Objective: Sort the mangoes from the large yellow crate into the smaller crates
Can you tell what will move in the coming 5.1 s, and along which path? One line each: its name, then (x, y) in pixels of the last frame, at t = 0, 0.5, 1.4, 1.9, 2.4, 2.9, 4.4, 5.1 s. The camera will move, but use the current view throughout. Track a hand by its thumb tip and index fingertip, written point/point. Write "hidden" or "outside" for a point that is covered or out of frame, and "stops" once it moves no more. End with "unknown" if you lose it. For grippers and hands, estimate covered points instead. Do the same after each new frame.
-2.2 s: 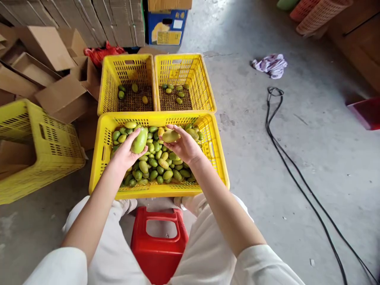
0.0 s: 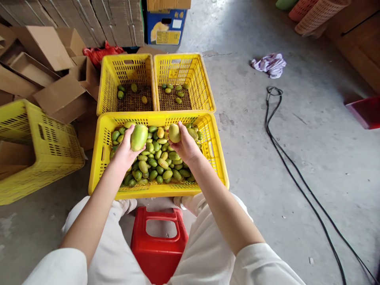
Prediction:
left hand: (135, 121)/(141, 127) (144, 124)/(141, 127) (142, 130)/(138, 129) (136, 124)/(145, 132) (141, 126)/(143, 128) (140, 121)/(141, 128) (144, 126)/(141, 127) (136, 123)/(142, 128)
right hand: (174, 116)/(169, 127) (168, 120)/(171, 126) (173, 114)/(172, 127) (171, 117)/(171, 126) (165, 126)/(169, 123) (168, 120)/(169, 125) (174, 113)/(172, 127) (165, 122)/(171, 126)

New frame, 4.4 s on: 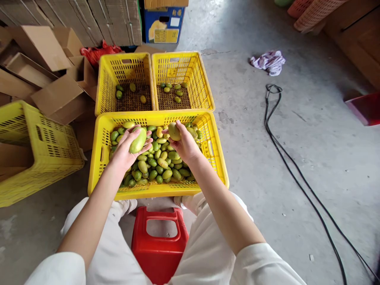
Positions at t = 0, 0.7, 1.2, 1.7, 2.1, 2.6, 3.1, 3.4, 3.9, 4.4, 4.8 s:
left hand: (142, 126)/(139, 127) (134, 123)/(140, 128) (138, 127)/(142, 130) (134, 129)/(146, 132) (131, 128)/(141, 125) (143, 130)/(142, 130) (135, 128)/(143, 130) (135, 127)/(143, 129) (140, 126)/(138, 131) (138, 128)/(142, 126) (143, 126)/(140, 129)
right hand: (173, 112)/(170, 127) (164, 121)/(170, 126) unknown

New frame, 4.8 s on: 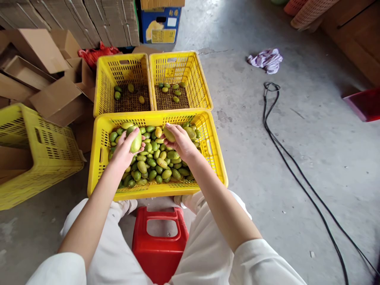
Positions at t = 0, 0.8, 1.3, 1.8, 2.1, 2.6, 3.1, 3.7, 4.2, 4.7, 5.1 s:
large green mango: (135, 140) (137, 139) (133, 138) (143, 134) (137, 136) (131, 136) (133, 135) (133, 139) (137, 139) stops
left hand: (140, 127)/(137, 130) (130, 128)/(141, 129) (135, 124)/(136, 129) (143, 130)/(134, 131) (135, 123)/(135, 127) (134, 119)/(135, 129) (131, 121)/(138, 126) (136, 120)/(136, 131) (132, 119)/(141, 128) (138, 122)/(139, 132) (140, 130)/(138, 131)
right hand: (160, 119)/(166, 128) (169, 111)/(162, 130) (162, 115)/(164, 128) (157, 119)/(167, 129) (161, 118)/(163, 129) (158, 120)/(165, 129) (167, 115)/(161, 128) (162, 118)/(167, 128) (163, 116)/(163, 130) (157, 122)/(165, 129) (160, 123)/(167, 128)

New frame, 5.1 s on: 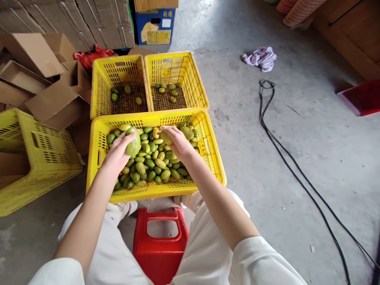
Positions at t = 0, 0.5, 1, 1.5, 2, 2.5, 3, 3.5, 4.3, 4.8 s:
large green mango: (132, 143) (131, 139) (131, 138) (125, 143) (127, 145) (128, 145) (126, 144) (129, 146) (123, 143) (124, 143)
left hand: (136, 132)/(134, 133) (126, 122)/(136, 131) (129, 123)/(131, 131) (124, 125)/(129, 131) (127, 127)/(129, 132) (126, 131)/(133, 133) (120, 130)/(129, 131) (134, 131)/(132, 134) (118, 128)/(125, 131) (118, 128)/(127, 128)
right hand: (156, 124)/(163, 129) (163, 122)/(165, 126) (156, 125)/(161, 126) (163, 121)/(167, 126) (163, 126)/(165, 127) (162, 114)/(163, 128) (160, 118)/(164, 127) (163, 122)/(164, 126) (160, 119)/(163, 127) (166, 115)/(163, 125)

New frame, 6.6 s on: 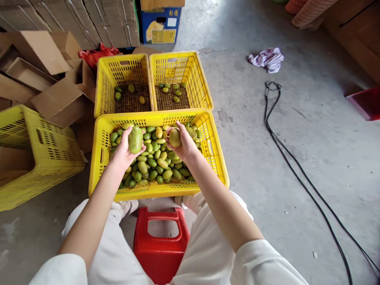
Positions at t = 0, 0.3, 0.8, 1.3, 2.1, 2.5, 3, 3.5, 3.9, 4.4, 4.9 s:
small yellow-green mango: (175, 138) (174, 137) (172, 137) (172, 135) (173, 137) (173, 137) (171, 138) (172, 137) (172, 135) (167, 137) (176, 140)
left hand: (132, 124)/(139, 130) (127, 125)/(140, 131) (135, 123)/(137, 131) (130, 120)/(143, 130) (135, 126)/(137, 131) (137, 124)/(143, 130) (139, 127)/(141, 133) (139, 130)/(137, 131) (139, 130)/(137, 130) (143, 129)/(137, 130) (130, 128)/(132, 128)
right hand: (171, 113)/(169, 129) (172, 111)/(169, 129) (161, 118)/(169, 129) (171, 117)/(165, 129) (166, 119)/(169, 128) (166, 116)/(165, 128) (168, 117)/(164, 127) (166, 123)/(168, 128) (168, 121)/(170, 127) (161, 131)/(166, 127) (173, 117)/(170, 127)

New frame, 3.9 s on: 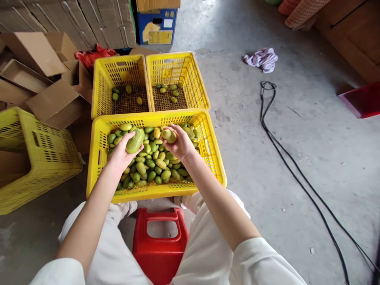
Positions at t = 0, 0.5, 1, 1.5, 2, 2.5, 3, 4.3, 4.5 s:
large green mango: (135, 141) (139, 141) (129, 139) (126, 131) (123, 148) (124, 138) (125, 95) stops
small yellow-green mango: (169, 135) (164, 138) (173, 140) (171, 133) (179, 141) (177, 133) (155, 92) stops
left hand: (136, 131)/(135, 131) (140, 131)/(134, 131) (127, 129)/(129, 130) (121, 123)/(118, 126) (122, 141)/(119, 145) (128, 129)/(122, 129) (116, 123)/(115, 124) (136, 161)/(135, 153) (148, 152)/(143, 149)
right hand: (165, 122)/(167, 128) (158, 132)/(163, 128) (170, 117)/(167, 128) (171, 129)/(172, 122) (180, 136)/(177, 136) (176, 128)/(177, 128) (176, 121)/(177, 119) (182, 137)/(178, 132) (169, 141)/(165, 134)

